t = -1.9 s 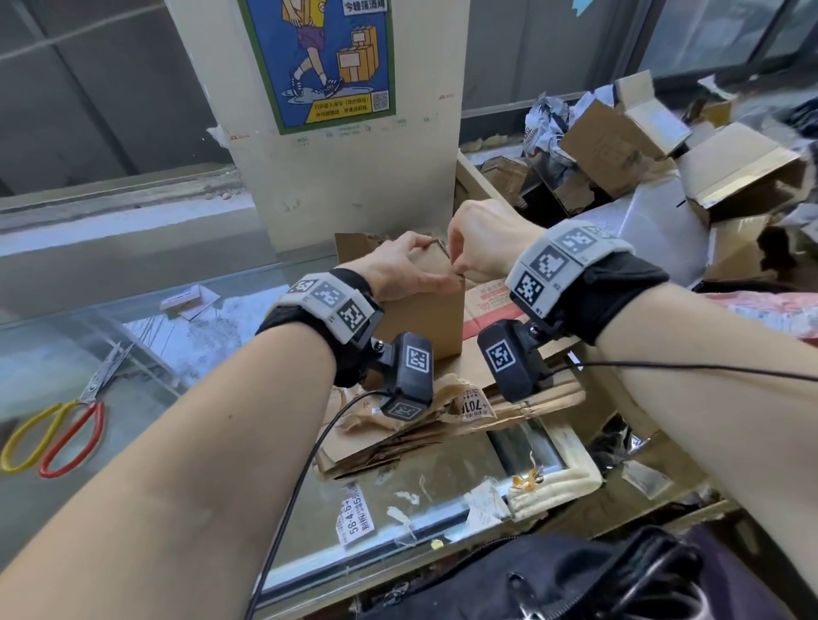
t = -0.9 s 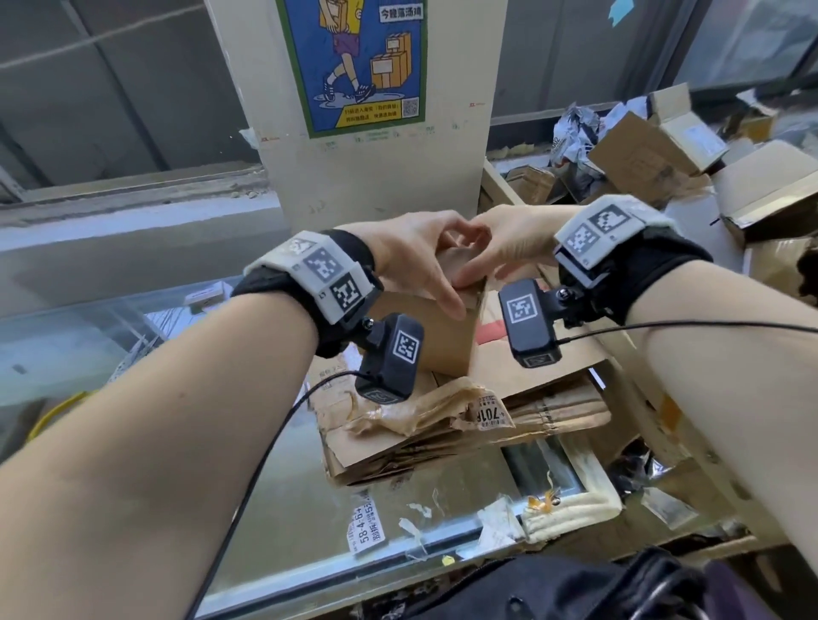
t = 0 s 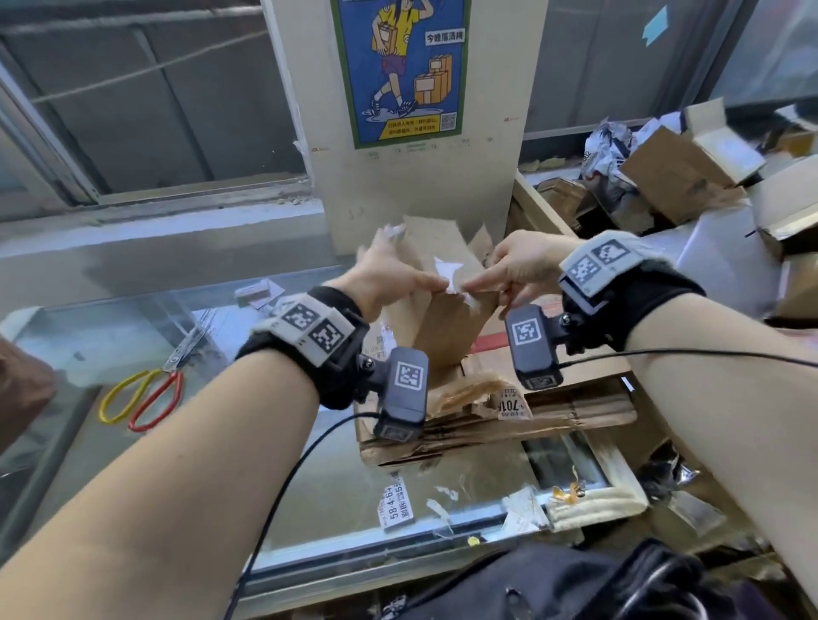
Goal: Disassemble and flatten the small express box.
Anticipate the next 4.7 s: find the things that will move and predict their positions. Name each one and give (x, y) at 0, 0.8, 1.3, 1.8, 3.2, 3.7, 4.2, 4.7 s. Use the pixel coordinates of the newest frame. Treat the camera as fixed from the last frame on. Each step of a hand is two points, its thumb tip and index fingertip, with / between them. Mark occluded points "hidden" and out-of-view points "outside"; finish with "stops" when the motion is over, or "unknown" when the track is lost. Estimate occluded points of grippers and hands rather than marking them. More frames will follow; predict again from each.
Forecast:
small brown cardboard box: (441, 297) (412, 310) (425, 313) (426, 312) (419, 311) (420, 313) (419, 313) (426, 317)
strip of clear packing tape: (458, 284) (422, 325) (428, 324) (428, 328) (424, 324) (427, 322) (423, 325) (443, 333)
left hand: (467, 285)/(408, 250) (390, 324)/(404, 313) (397, 326)/(409, 316) (393, 331)/(399, 320) (394, 330)/(396, 324) (407, 312)/(382, 310) (395, 329)/(397, 323) (400, 339)/(401, 328)
right hand: (458, 287)/(487, 288) (412, 311)/(430, 300) (420, 308)/(428, 303) (411, 321)/(429, 308) (404, 307)/(395, 306) (403, 313)/(399, 304) (398, 317)/(395, 319) (399, 317)/(410, 329)

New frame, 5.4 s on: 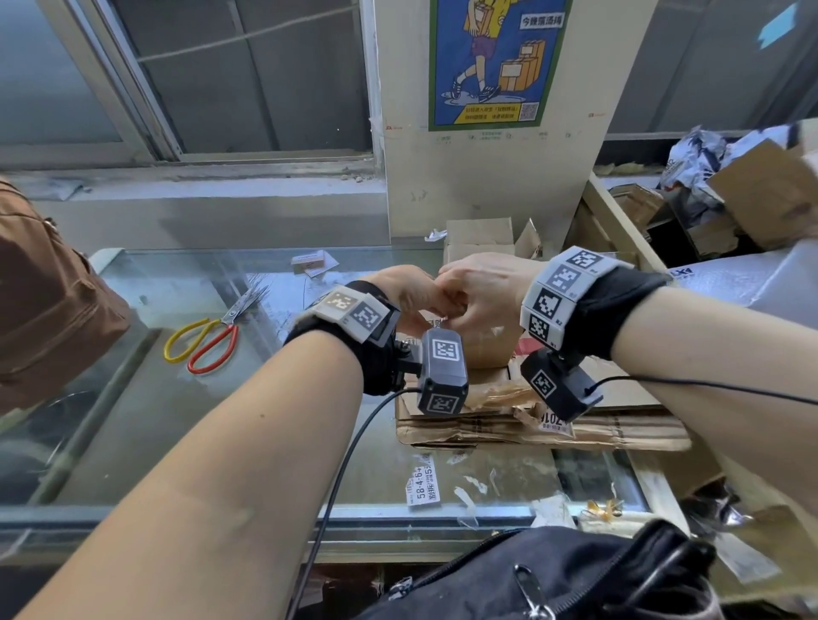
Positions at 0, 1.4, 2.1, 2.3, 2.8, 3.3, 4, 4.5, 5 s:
small brown cardboard box: (486, 307) (482, 302) (493, 290) (496, 293) (501, 287) (499, 287) (495, 289) stops
strip of clear packing tape: hidden hidden (508, 269) (511, 279) (532, 271) (521, 279) (526, 286) (520, 290) (528, 303)
left hand: (457, 323)/(457, 318) (461, 311)/(454, 311) (492, 284)/(497, 265) (500, 286)/(498, 278) (501, 281)/(496, 277) (507, 273)/(495, 277) (518, 276)/(491, 283) (510, 276)/(490, 286) (536, 282)/(494, 288)
right hand: (440, 327)/(458, 315) (454, 316)/(455, 277) (514, 264)/(509, 268) (527, 289)/(527, 294) (544, 299)/(551, 283) (521, 283)/(537, 286) (523, 289)/(548, 284) (515, 277)/(520, 289) (522, 289)/(520, 290)

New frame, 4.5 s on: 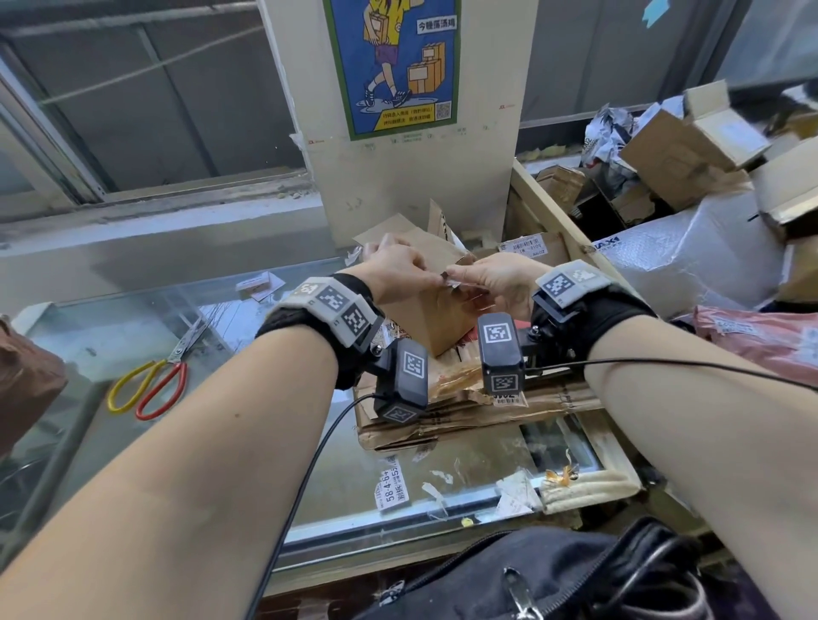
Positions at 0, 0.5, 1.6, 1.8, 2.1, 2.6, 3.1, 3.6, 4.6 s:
strip of clear packing tape: (451, 283) (461, 294) (458, 303) (455, 308) (461, 283) (459, 307) (465, 316) (465, 315) (466, 322)
left hand: (439, 271)/(424, 283) (464, 273)/(428, 285) (451, 276)/(454, 242) (447, 277)/(450, 242) (453, 279)/(456, 243) (455, 322)/(447, 242) (462, 284)/(459, 248) stops
right hand: (444, 271)/(450, 283) (454, 282)/(452, 283) (456, 304)/(448, 303) (460, 315)/(448, 323) (467, 269)/(441, 324) (441, 286)/(431, 313) (447, 305)/(433, 323) (451, 314)/(459, 336) (456, 324)/(471, 344)

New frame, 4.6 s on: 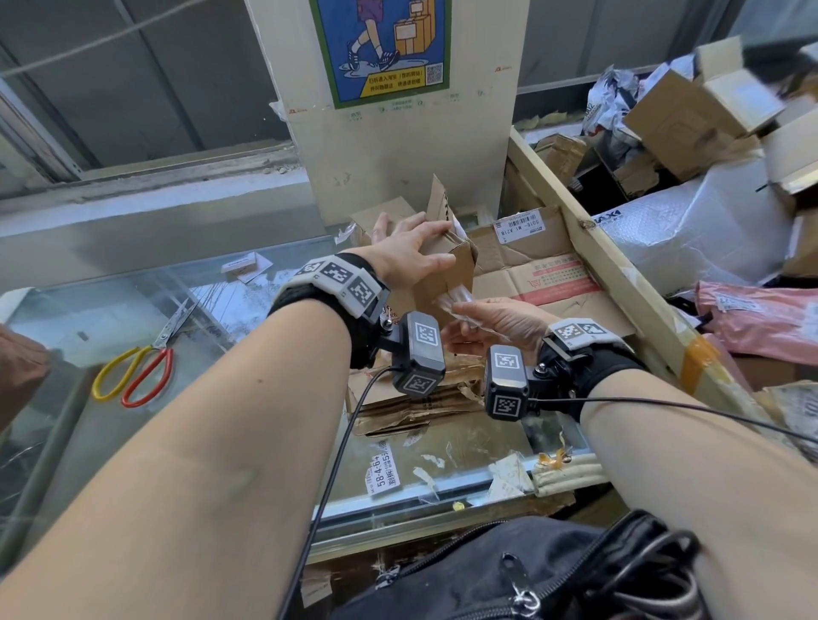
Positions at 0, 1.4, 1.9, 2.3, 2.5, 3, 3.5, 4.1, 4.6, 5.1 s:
strip of clear packing tape: (458, 304) (460, 315) (461, 318) (464, 322) (464, 323) (466, 326) (468, 328) (468, 333) stops
left hand: (452, 258)/(451, 227) (448, 256)/(444, 224) (447, 256)/(443, 225) (447, 256)/(442, 225) (447, 256)/(442, 225) (446, 255)/(442, 224) (444, 255)/(438, 224) (441, 254)/(436, 223) stops
right hand: (447, 306)/(463, 327) (456, 325)/(468, 345) (459, 332)/(472, 349) (462, 335)/(474, 350) (465, 337)/(477, 354) (468, 342)/(475, 354) (471, 346)/(479, 357) (475, 351)/(486, 365) (477, 356)/(487, 368) (478, 358)/(491, 373)

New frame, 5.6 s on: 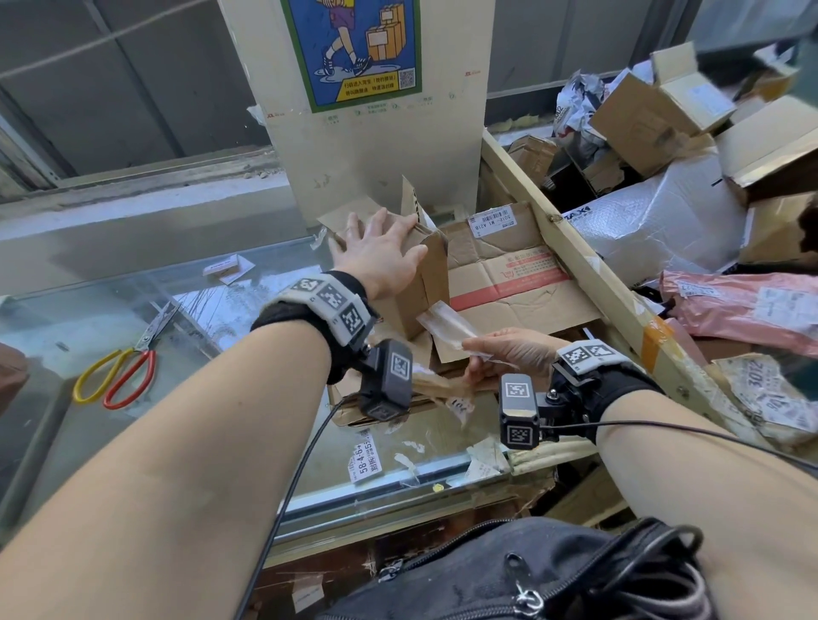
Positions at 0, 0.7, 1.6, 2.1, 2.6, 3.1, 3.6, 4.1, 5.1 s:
small brown cardboard box: (399, 263) (398, 261) (400, 264) (398, 261) (396, 261) (390, 263) (383, 263) stops
strip of clear packing tape: (447, 326) (450, 313) (441, 314) (438, 307) stops
left hand: (421, 246)/(414, 216) (418, 261)/(432, 212) (426, 271)/(438, 216) (435, 267)/(441, 206) (430, 259)/(434, 204) (420, 253)/(421, 201) (411, 247)/(410, 198) (406, 245)/(404, 197) (402, 239)/(395, 194)
right hand: (458, 348)/(462, 362) (462, 312)/(446, 287) (422, 315)/(452, 280) (414, 311)/(427, 318) (419, 317)/(417, 316) (418, 314)/(417, 313) (423, 314)/(418, 310) (424, 315)/(420, 309) (431, 318)/(422, 312)

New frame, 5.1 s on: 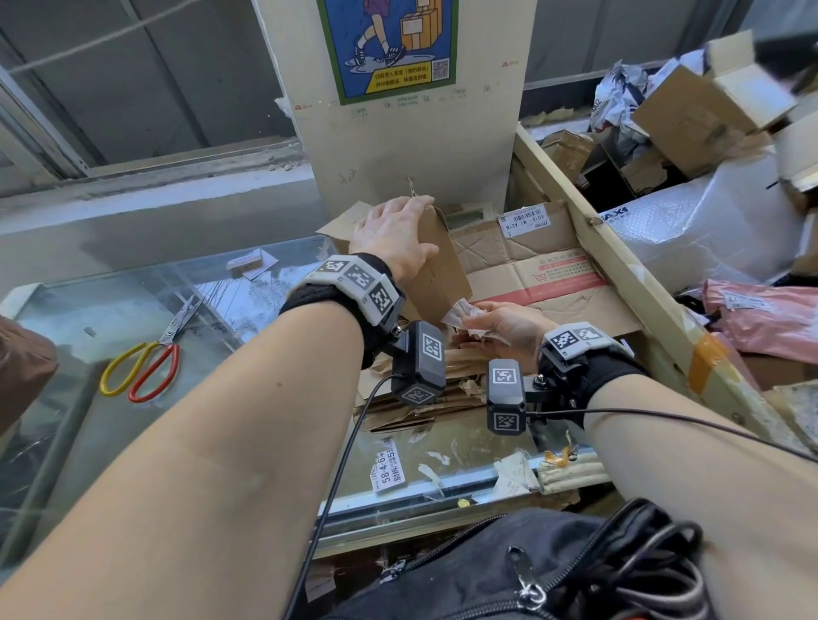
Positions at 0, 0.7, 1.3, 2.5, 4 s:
strip of clear packing tape: (463, 316) (466, 317) (467, 317) (465, 315) (479, 294)
left hand: (434, 242)/(428, 193) (431, 240)/(425, 192) (428, 237)/(422, 189) (407, 228)/(400, 184) (408, 224)/(389, 182)
right hand: (461, 325)/(451, 318) (466, 326)/(455, 321) (467, 329)/(458, 323) (468, 331)/(459, 326) (527, 273)/(518, 264)

